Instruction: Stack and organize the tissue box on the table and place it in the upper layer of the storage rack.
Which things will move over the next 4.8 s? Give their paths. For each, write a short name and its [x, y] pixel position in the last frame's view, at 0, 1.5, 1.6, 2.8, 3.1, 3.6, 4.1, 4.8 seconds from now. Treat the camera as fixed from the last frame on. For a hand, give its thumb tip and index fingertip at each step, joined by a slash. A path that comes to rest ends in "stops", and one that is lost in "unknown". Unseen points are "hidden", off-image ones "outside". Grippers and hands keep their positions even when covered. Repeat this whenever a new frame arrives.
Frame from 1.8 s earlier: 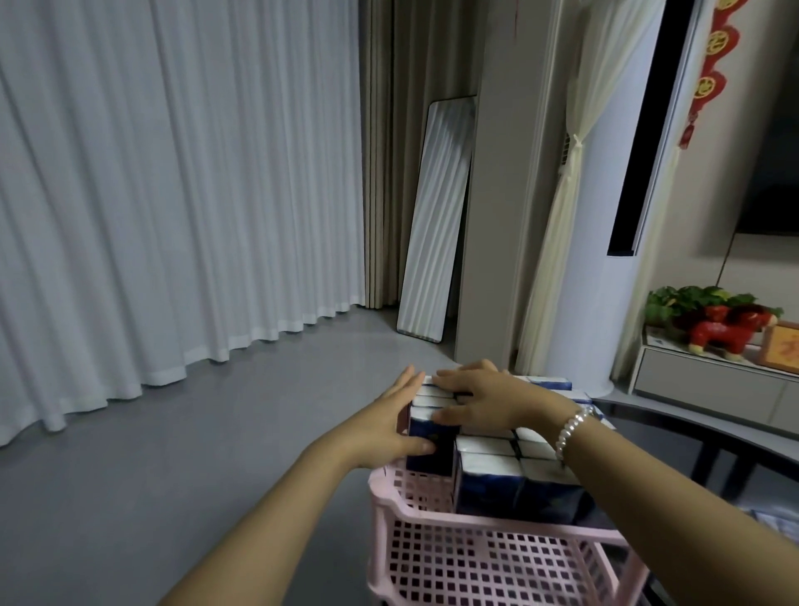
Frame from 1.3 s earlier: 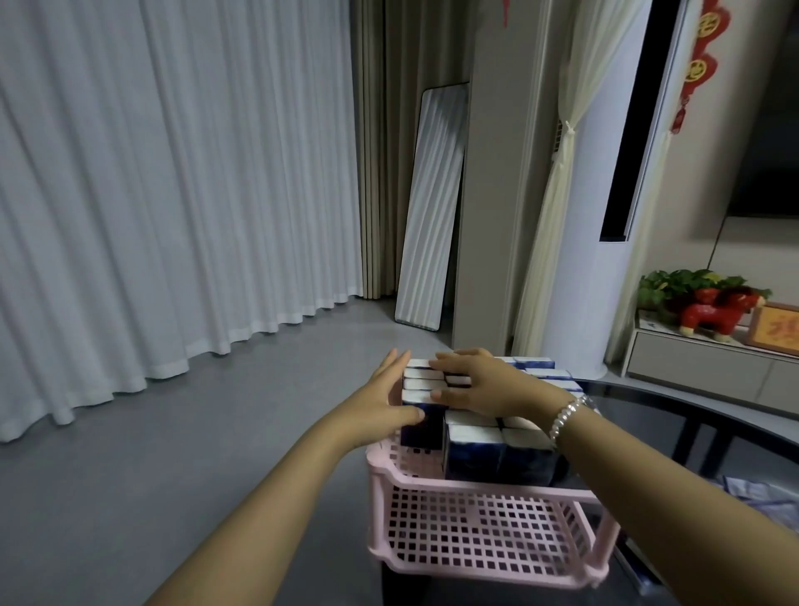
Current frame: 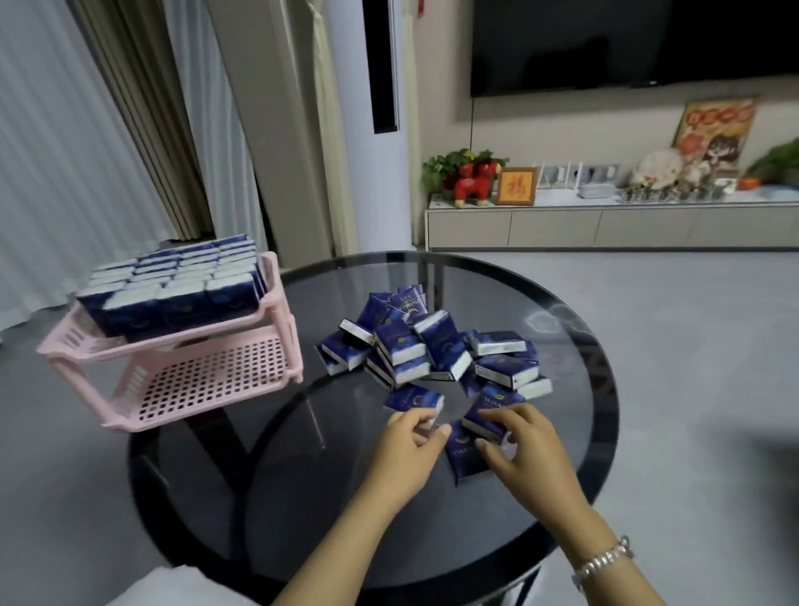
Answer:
blue tissue pack: [413, 402] [368, 392] [359, 390] [331, 431] [338, 442] [331, 395] [332, 405] [262, 384]
blue tissue pack: [492, 411] [372, 383] [362, 380] [329, 415] [340, 429] [337, 403] [336, 418] [266, 393]
blue tissue pack: [399, 341] [399, 341] [399, 341] [360, 389] [359, 393] [348, 433] [346, 448] [282, 433]
left hand: [444, 420]/[439, 409] [370, 377]/[356, 361] [357, 374]/[344, 359] [318, 373]/[337, 369] [335, 387]/[352, 385] [326, 457]/[324, 396] [338, 457]/[320, 392] [269, 439]/[252, 386]
right hand: [477, 441]/[478, 412] [411, 366]/[413, 350] [403, 348]/[415, 330] [379, 398]/[359, 368] [372, 381]/[352, 357] [354, 449]/[338, 379] [340, 451]/[333, 393] [276, 427]/[268, 380]

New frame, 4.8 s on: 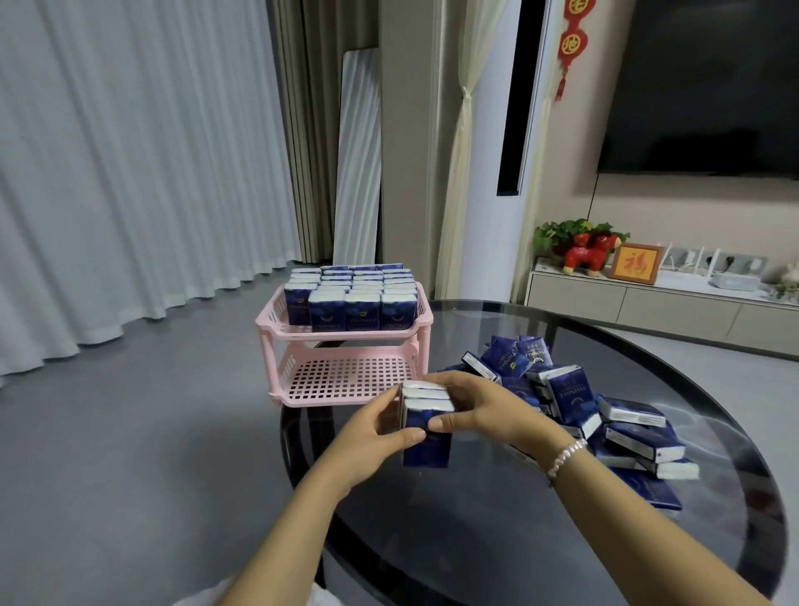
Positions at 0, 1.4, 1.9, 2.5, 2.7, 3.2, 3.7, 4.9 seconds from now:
blue tissue pack: [423, 386] [296, 274] [298, 285] [295, 284] [295, 284] hidden hidden hidden
blue tissue pack: [426, 395] [295, 281] [294, 294] [292, 291] [292, 291] hidden hidden hidden
blue tissue pack: [428, 435] [295, 302] [294, 312] stops
blue tissue pack: [521, 391] [521, 391] [521, 391] [521, 391] [521, 391] [521, 391] [510, 389] [489, 405]
blue tissue pack: [572, 397] [572, 397] [572, 397] [572, 397] [572, 397] [572, 397] [568, 390] [494, 394]
left hand: [420, 436]/[416, 386] [290, 312]/[294, 278] [295, 322]/[296, 275] [340, 299]/[347, 283] [407, 342]/[416, 329] [524, 391]/[519, 378] [517, 393]/[499, 378] [485, 384]/[471, 377]
right hand: [430, 426]/[422, 385] [291, 298]/[299, 267] [294, 291]/[301, 288] [373, 303]/[368, 290] [451, 352]/[443, 341] [575, 400]/[584, 380] [567, 384]/[574, 368] [555, 361]/[575, 356]

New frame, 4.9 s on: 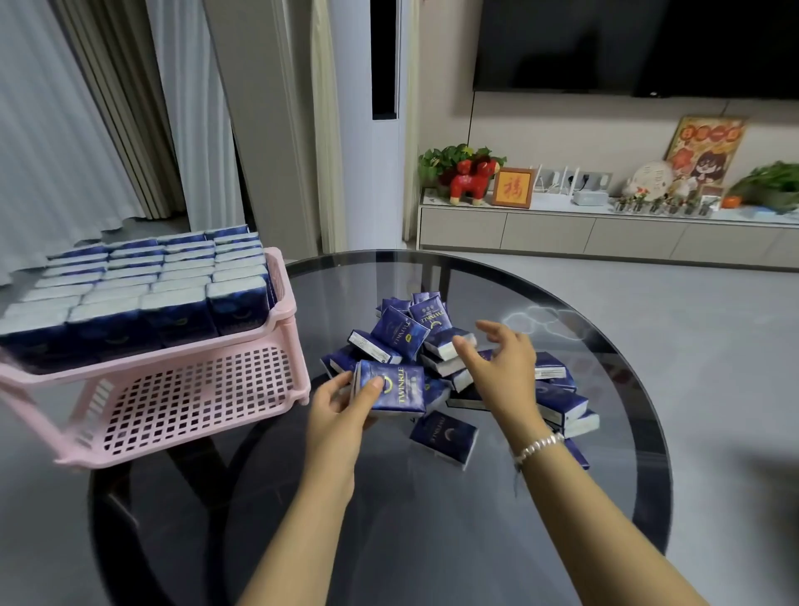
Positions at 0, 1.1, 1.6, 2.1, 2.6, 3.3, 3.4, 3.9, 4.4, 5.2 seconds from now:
blue tissue pack: [386, 402] [380, 453] [367, 462] [391, 487] [375, 465] [375, 460] [366, 465] [375, 528] [343, 437] [352, 435]
blue tissue pack: [391, 386] [385, 435] [377, 452] [396, 475] [383, 452] [379, 446] [370, 449] [376, 515] [348, 452] [360, 454]
blue tissue pack: [447, 344] [432, 411] [403, 440] [399, 448] [388, 428] [379, 418] [373, 422] [367, 494] [351, 463] [369, 470]
blue tissue pack: [447, 362] [447, 362] [447, 362] [447, 362] [444, 350] [443, 398] [442, 422] [385, 476] [364, 512] [377, 517]
left hand: [377, 381]/[360, 370] [383, 387]/[379, 396] [386, 389]/[394, 402] [403, 436]/[405, 425] [386, 416]/[384, 404] [375, 407]/[378, 401] [370, 411]/[372, 403] [385, 449]/[388, 444] [364, 550]/[325, 422] [371, 527]/[315, 433]
right hand: [456, 334]/[476, 320] [439, 388]/[424, 363] [399, 411]/[389, 388] [424, 404]/[412, 394] [447, 328]/[476, 333] [464, 403]/[464, 363] [464, 411]/[464, 376] [381, 430]/[369, 411] [373, 535]/[360, 415] [390, 524]/[368, 430]

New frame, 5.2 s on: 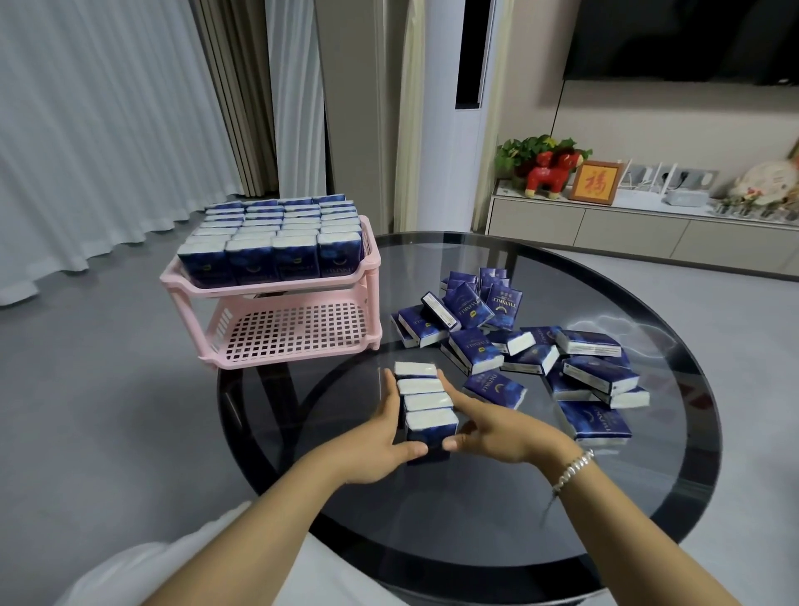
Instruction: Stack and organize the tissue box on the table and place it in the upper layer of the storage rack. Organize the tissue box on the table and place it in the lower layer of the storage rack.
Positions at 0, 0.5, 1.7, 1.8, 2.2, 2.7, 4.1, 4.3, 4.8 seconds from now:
blue tissue pack: [427, 401] [422, 396] [341, 291] [342, 288] [342, 288] [343, 287] hidden hidden hidden
blue tissue pack: [432, 431] [430, 426] [346, 313] stops
left hand: [425, 441]/[386, 363] [435, 447]/[404, 357] [355, 322]/[340, 293] [353, 317]/[343, 291] [353, 308]/[341, 286] [353, 314]/[330, 285] [425, 315]/[416, 321] [427, 325]/[415, 316] [416, 336]/[418, 317]
right hand: [441, 443]/[429, 368] [436, 430]/[431, 371] [375, 326]/[371, 322] [376, 326]/[372, 323] [375, 325]/[372, 322] [374, 326]/[372, 322] [440, 317]/[444, 313] [445, 321]/[440, 315] [434, 314]/[445, 298]

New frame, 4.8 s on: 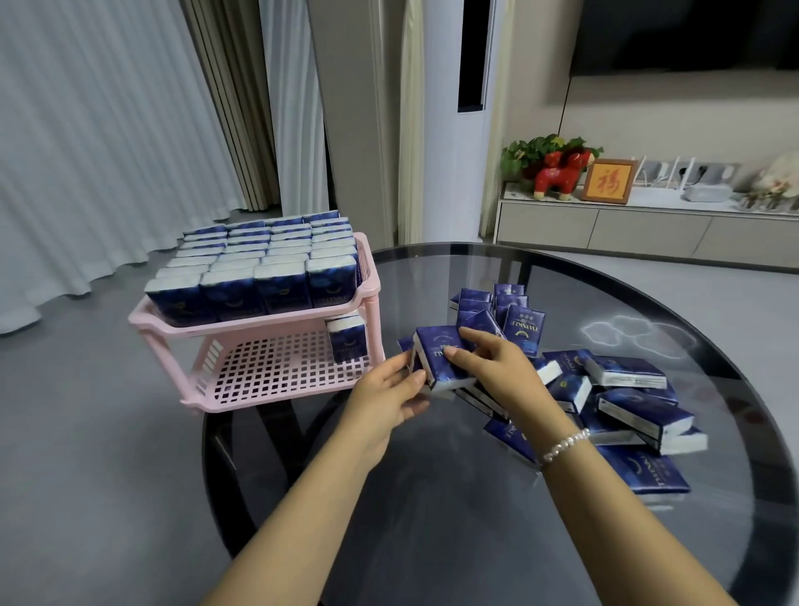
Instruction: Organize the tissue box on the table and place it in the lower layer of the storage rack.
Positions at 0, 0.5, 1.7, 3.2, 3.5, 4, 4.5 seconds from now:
blue tissue pack: [443, 354] [449, 399] [446, 417] [428, 409] [436, 397] [439, 411] [407, 385]
blue tissue pack: [427, 369] [435, 411] [431, 427] [419, 410] [434, 386] [436, 395] [403, 373]
blue tissue pack: [487, 394] hidden [495, 388] [451, 404] [440, 432] [442, 443] [411, 418]
left hand: [424, 374]/[426, 351] [449, 389]/[435, 378] [442, 402]/[445, 392] [443, 409]/[452, 393] [433, 446]/[431, 377] [442, 456]/[418, 379] [412, 431]/[399, 372]
right hand: [444, 347]/[456, 325] [458, 388]/[464, 395] [505, 388]/[525, 366] [464, 408]/[450, 376] [458, 445]/[446, 376] [453, 448]/[448, 381] [422, 420]/[419, 357]

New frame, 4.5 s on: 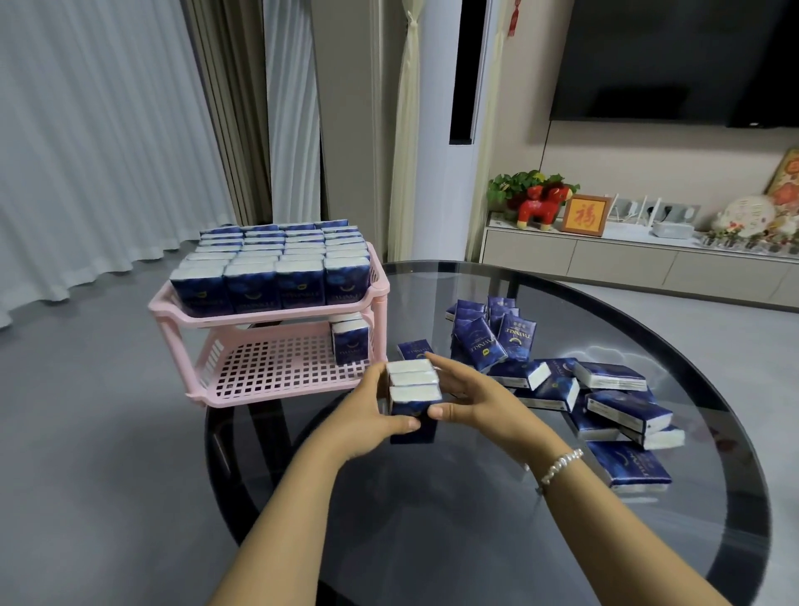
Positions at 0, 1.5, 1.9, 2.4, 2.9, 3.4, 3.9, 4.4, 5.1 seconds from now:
blue tissue pack: [413, 379] [353, 332] [352, 326] [348, 334] [356, 331] [356, 334] [349, 336] stops
blue tissue pack: [409, 367] [352, 326] [352, 321] [347, 327] [354, 323] [353, 326] stops
blue tissue pack: [416, 411] [353, 361] [351, 353] [351, 359] [360, 354] [361, 352] [351, 359] stops
blue tissue pack: [416, 351] [416, 351] [416, 351] [416, 351] [416, 351] [416, 351] [416, 351] [416, 351] [416, 384]
left hand: [418, 422]/[405, 368] [354, 362]/[338, 334] [353, 352]/[337, 331] [354, 365]/[331, 309] [359, 353]/[346, 315] [364, 353]/[347, 318] [351, 359]/[332, 332] [426, 380]/[415, 362] [415, 386]/[401, 370]
right hand: [427, 411]/[424, 354] [373, 367]/[375, 351] [373, 368]/[376, 350] [374, 369]/[375, 351] [369, 370]/[372, 348] [368, 370]/[369, 348] [383, 374]/[387, 345] [451, 370]/[443, 349] [471, 401]/[456, 384]

